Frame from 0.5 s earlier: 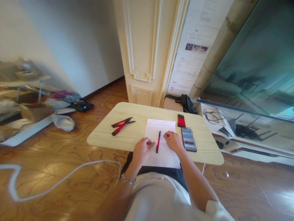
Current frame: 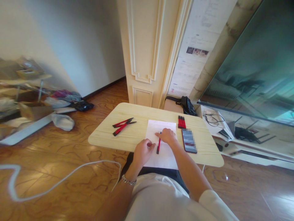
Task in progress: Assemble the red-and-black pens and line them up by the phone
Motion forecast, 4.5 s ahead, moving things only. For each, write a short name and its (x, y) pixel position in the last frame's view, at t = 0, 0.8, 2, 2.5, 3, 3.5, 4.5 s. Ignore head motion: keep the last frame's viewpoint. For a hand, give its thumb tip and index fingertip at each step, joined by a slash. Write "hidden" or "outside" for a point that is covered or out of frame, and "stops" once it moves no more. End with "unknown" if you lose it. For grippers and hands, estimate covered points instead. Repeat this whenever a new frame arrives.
red pen barrel: (158, 147) (161, 152) (161, 153) (162, 155) stops
left hand: (155, 144)/(152, 146) (163, 143)/(166, 146) (165, 145)/(165, 147) stops
right hand: (157, 134)/(163, 134) (166, 133)/(162, 136) stops

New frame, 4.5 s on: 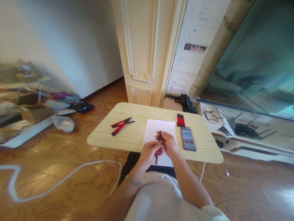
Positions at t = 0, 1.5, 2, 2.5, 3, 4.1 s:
red pen barrel: (157, 154) (158, 155) (157, 155) (156, 155) (155, 154) (148, 153)
left hand: (161, 143)/(162, 147) (161, 144)/(162, 148) (162, 145)/(162, 146) (160, 143)/(162, 146) (159, 142)/(161, 143) (152, 141)/(154, 139)
right hand: (163, 132)/(159, 133) (163, 133)/(158, 134) (160, 132)/(158, 133) (162, 133)/(158, 133) (158, 135)/(157, 134) (154, 133)/(155, 133)

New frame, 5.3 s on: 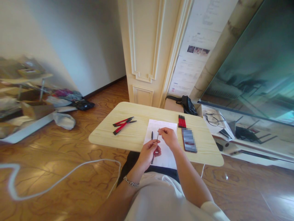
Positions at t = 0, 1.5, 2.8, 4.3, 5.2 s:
red pen barrel: (153, 155) (152, 155) (153, 155) (158, 151) (158, 151)
right hand: (160, 130)/(159, 134) (160, 131)/(159, 135) (161, 134)/(162, 136) (161, 140)/(158, 140) (164, 134)/(163, 136)

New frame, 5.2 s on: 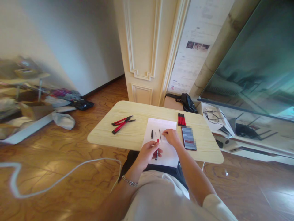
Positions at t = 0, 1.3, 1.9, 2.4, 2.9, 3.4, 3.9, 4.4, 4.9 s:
red pen barrel: (157, 150) (160, 145) (168, 136) (170, 137) (170, 137) (170, 138) (172, 140) (174, 139) (170, 133)
left hand: (159, 143)/(160, 146) (161, 142)/(161, 139) (160, 144)/(159, 143) (158, 143)/(158, 144) (159, 144)/(158, 146) (159, 144)/(158, 146) (159, 144)/(158, 146) (159, 144)/(159, 146) (161, 143)/(161, 142)
right hand: (163, 133)/(163, 135) (161, 144)/(162, 144) (169, 137)/(169, 137) (172, 135)/(171, 136) (176, 140)/(174, 141) (170, 132)/(172, 133) (168, 131)/(171, 132) (171, 129)/(173, 131) (171, 127)/(169, 128)

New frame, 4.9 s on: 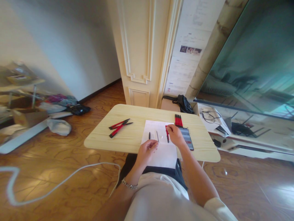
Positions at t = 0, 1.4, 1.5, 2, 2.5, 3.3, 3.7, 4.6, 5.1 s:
red pen barrel: (167, 134) (151, 142) (151, 141) (154, 142) stops
thin pen ink refill: (158, 136) (158, 136) (158, 136) (158, 136) (158, 136) (158, 136) (157, 136) (162, 125) (158, 130)
right hand: (168, 128)/(166, 130) (164, 137)/(161, 136) (164, 137)/(162, 137) (161, 135)/(160, 133) (160, 137)/(157, 137) (159, 140)/(156, 138) (158, 135)/(159, 136) (164, 124)/(163, 123) (158, 132)/(157, 131)

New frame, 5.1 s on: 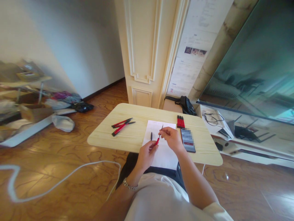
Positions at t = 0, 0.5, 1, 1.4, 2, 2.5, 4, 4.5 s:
thin pen ink refill: (161, 131) (160, 133) (160, 134) (158, 134) (155, 133) (155, 132) (156, 135) (153, 131)
right hand: (161, 132)/(160, 132) (160, 136)/(159, 138) (160, 136)/(158, 138) (158, 137)/(158, 139) (156, 135)/(156, 136) (160, 132)/(158, 132) (158, 135)/(157, 135) (150, 134)/(155, 135)

